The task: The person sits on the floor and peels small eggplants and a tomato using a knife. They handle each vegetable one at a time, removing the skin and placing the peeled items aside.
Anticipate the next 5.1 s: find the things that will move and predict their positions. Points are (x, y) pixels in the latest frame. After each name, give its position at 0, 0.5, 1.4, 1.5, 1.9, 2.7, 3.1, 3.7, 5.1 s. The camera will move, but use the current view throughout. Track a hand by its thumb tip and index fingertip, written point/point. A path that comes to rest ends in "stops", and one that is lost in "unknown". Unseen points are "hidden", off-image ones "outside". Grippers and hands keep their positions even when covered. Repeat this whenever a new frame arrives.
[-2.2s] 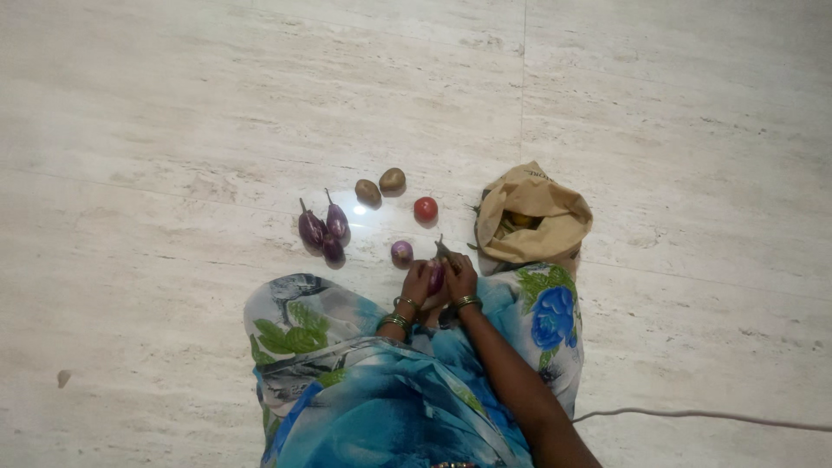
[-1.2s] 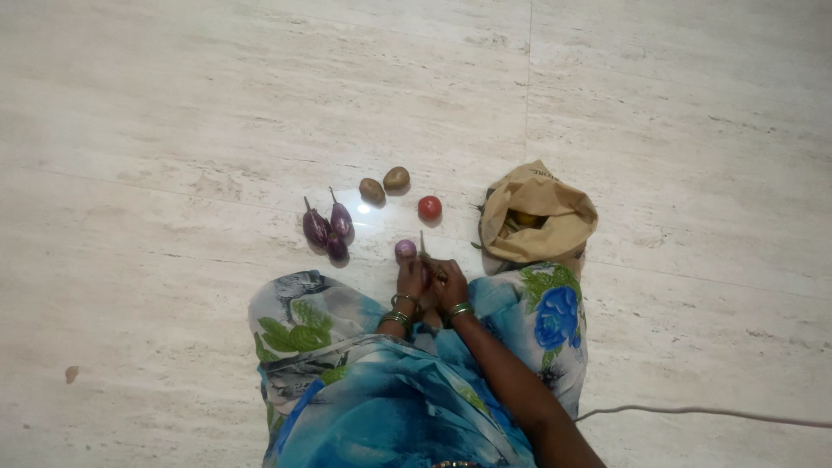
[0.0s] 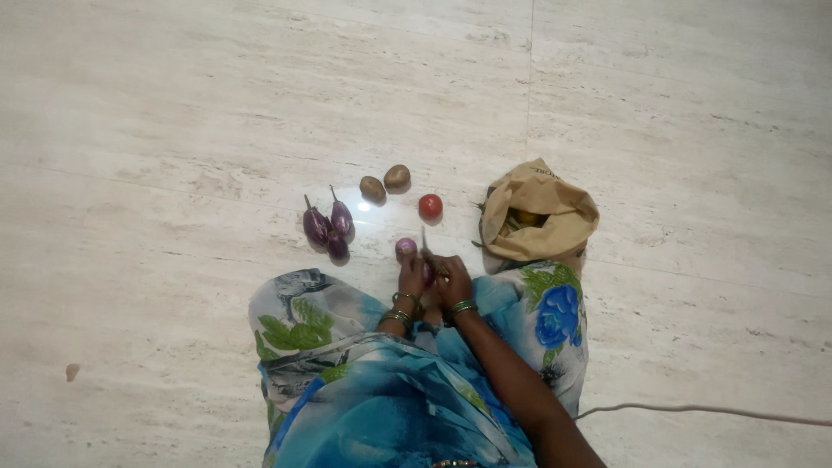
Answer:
purple striped eggplant: (426, 269) (408, 266) (432, 271) (419, 264) (437, 277) (430, 264) (430, 268) stops
small dark knife: (434, 263) (415, 273) (444, 254) (432, 263) (447, 255) (444, 257) (442, 259) (429, 263) (436, 261)
left hand: (420, 252)/(419, 251) (393, 248)/(400, 251) (422, 251)/(427, 252) (401, 246)/(414, 244) (440, 259)/(439, 261) (421, 247)/(425, 244) (422, 252)/(426, 252) (411, 249)/(413, 248) (418, 254)/(421, 253)
right hand: (438, 275)/(437, 259) (424, 286)/(419, 271) (443, 262)/(443, 251) (436, 273)/(431, 257) (446, 261)/(448, 251) (443, 264)/(443, 251) (443, 264)/(442, 254) (433, 273)/(430, 259) (439, 271)/(438, 257)

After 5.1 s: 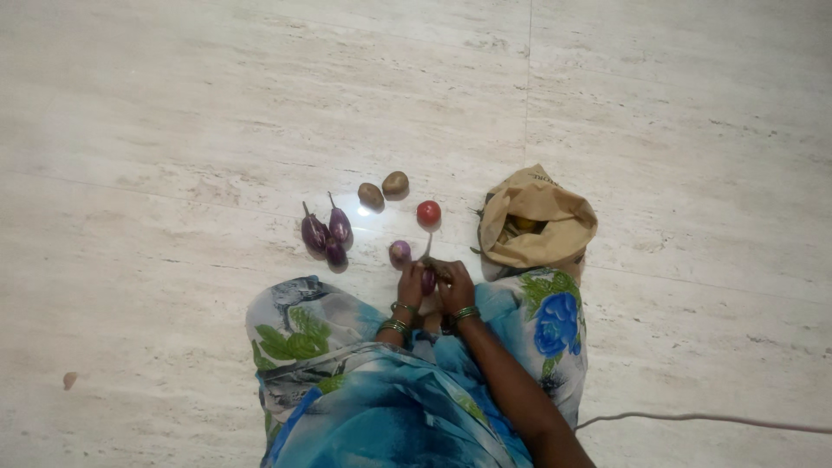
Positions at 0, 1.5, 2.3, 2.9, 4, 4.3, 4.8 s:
purple striped eggplant: (428, 277) (442, 282) (408, 269) (413, 268) (441, 280) (408, 270) (411, 266)
small dark knife: (438, 268) (451, 260) (420, 280) (425, 276) (453, 259) (421, 285) (424, 279)
left hand: (420, 261)/(423, 259) (439, 268)/(440, 264) (400, 249)/(413, 252) (406, 255)/(416, 252) (435, 263)/(436, 263) (392, 248)/(412, 257) (398, 253)/(411, 253)
right hand: (441, 278)/(440, 264) (452, 268)/(452, 256) (426, 288)/(421, 271) (431, 284)/(425, 266) (453, 262)/(454, 254) (424, 290)/(420, 275) (428, 285)/(425, 272)

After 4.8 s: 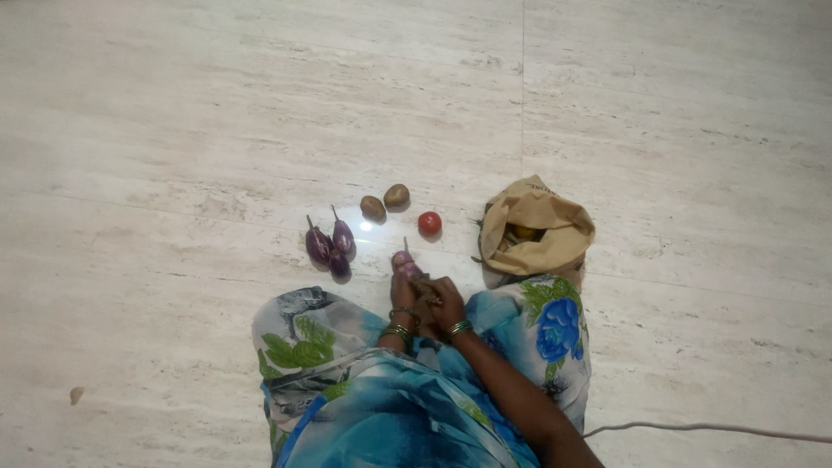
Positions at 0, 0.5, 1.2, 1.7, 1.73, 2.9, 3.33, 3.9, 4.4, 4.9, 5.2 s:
purple striped eggplant: (412, 276) (435, 286) (421, 282) (446, 293) (442, 289) (447, 291) (424, 279) (414, 281) (439, 284) (323, 235) (328, 238)
small dark knife: (425, 289) (445, 274) (434, 284) (459, 271) (455, 271) (463, 269) (437, 286) (424, 290) (464, 266) (463, 272) (464, 274)
left hand: (399, 263)/(412, 263) (433, 270)/(429, 270) (408, 264)/(423, 264) (450, 282)/(443, 276) (444, 277)/(439, 274) (442, 274)/(447, 274) (408, 257)/(425, 261) (407, 264)/(422, 272) (437, 270)/(436, 272) (334, 228)/(320, 235) (342, 234)/(321, 236)
right hand: (429, 294)/(426, 281) (445, 278)/(446, 269) (437, 290)/(438, 278) (457, 272)/(461, 266) (453, 275)/(457, 268) (457, 270)/(461, 266) (435, 290)/(436, 280) (430, 301)/(426, 286) (463, 267)/(469, 267) (459, 274)/(466, 272) (460, 275)/(467, 273)

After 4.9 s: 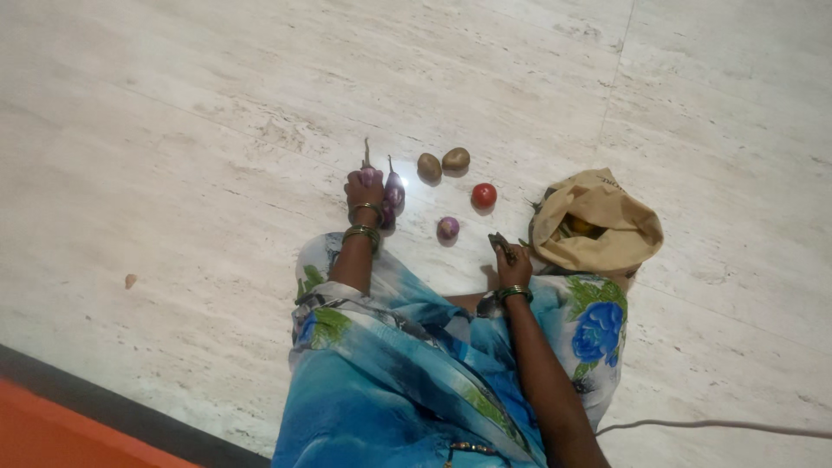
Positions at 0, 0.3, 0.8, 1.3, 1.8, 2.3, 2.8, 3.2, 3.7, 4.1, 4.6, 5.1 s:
purple striped eggplant: (368, 179) (372, 184) (385, 185) (386, 177) (386, 174) (374, 170) stops
small dark knife: (502, 246) (502, 247) (500, 249) (499, 246) (501, 247) (563, 205) (581, 206) (594, 207) (577, 213) hidden hidden hidden
orange tomato: hidden hidden hidden hidden hidden hidden (581, 199) (581, 199) (565, 209) (553, 217) (464, 254) (452, 255)
tan cloth bag: (595, 225) (595, 225) (595, 225) (595, 225) (595, 225) (595, 225) (600, 192) (595, 201) (591, 215) (586, 208) stops
left hand: (381, 174)/(365, 178) (387, 182)/(366, 180) (397, 184)/(374, 174) (393, 180)/(378, 175) (395, 180)/(381, 168) (408, 192)/(395, 176) (409, 197)/(401, 183) (412, 203)/(402, 192) (417, 209)/(410, 199) (460, 230)/(456, 224) (469, 236)/(475, 244) (448, 240)/(456, 248)
right hand: (498, 246)/(505, 246) (498, 248)/(506, 247) (497, 250)/(505, 249) (496, 250)/(504, 248) (497, 249)/(504, 248) (560, 211)/(571, 206) (623, 191)/(639, 186) (590, 209)/(604, 202) (560, 218)/(591, 207) (551, 218)/(556, 213) (470, 245)/(471, 231) (462, 249)/(460, 234)

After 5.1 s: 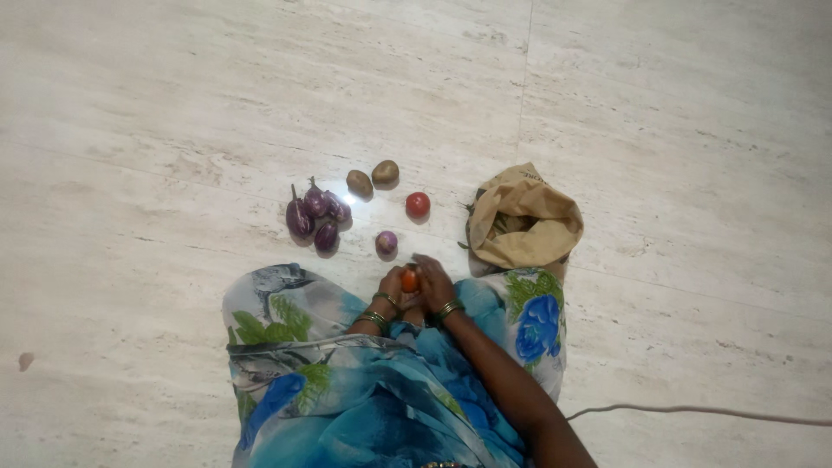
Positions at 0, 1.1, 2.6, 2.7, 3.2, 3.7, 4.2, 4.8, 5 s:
orange tomato: (410, 279) (426, 268) (421, 282) (419, 282) (420, 282) (421, 275) (427, 278) (416, 269) (412, 271)
left hand: (403, 264)/(412, 271) (427, 265)/(426, 257) (417, 260)/(427, 261) (419, 261)/(428, 263) (429, 285)/(426, 266) (417, 257)/(419, 256) (425, 259)/(424, 261) (409, 250)/(413, 254) (402, 247)/(410, 252)
right hand: (418, 272)/(414, 257) (418, 288)/(424, 256) (432, 262)/(431, 251) (430, 266)/(429, 253) (429, 266)/(426, 256) (431, 264)/(427, 251) (433, 261)/(431, 252) (428, 265)/(426, 254) (421, 273)/(417, 261)

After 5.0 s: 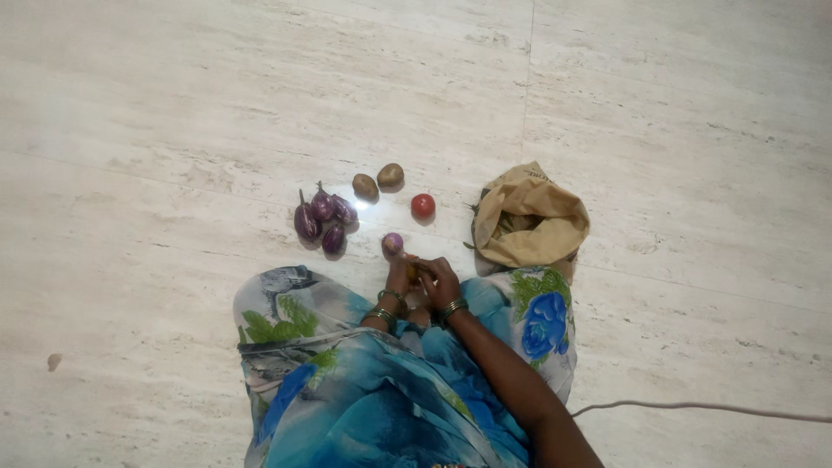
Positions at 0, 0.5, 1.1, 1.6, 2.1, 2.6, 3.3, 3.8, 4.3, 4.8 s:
small dark knife: (421, 266) (421, 267) (429, 260) (426, 265) (424, 266) (417, 272) (434, 255) (435, 255) (432, 255) (430, 260)
left hand: (404, 248)/(412, 253) (409, 248)/(418, 253) (418, 253)/(423, 256) (416, 253)/(423, 257) (407, 249)/(418, 250) (402, 245)/(414, 253) (421, 255)/(426, 258) (423, 256)/(428, 256) (423, 253)/(427, 254) (417, 249)/(417, 247)
right hand: (423, 273)/(419, 261) (424, 272)/(419, 260) (428, 264)/(427, 253) (426, 269)/(423, 257) (426, 270)/(422, 257) (419, 276)/(415, 265) (433, 259)/(434, 251) stops

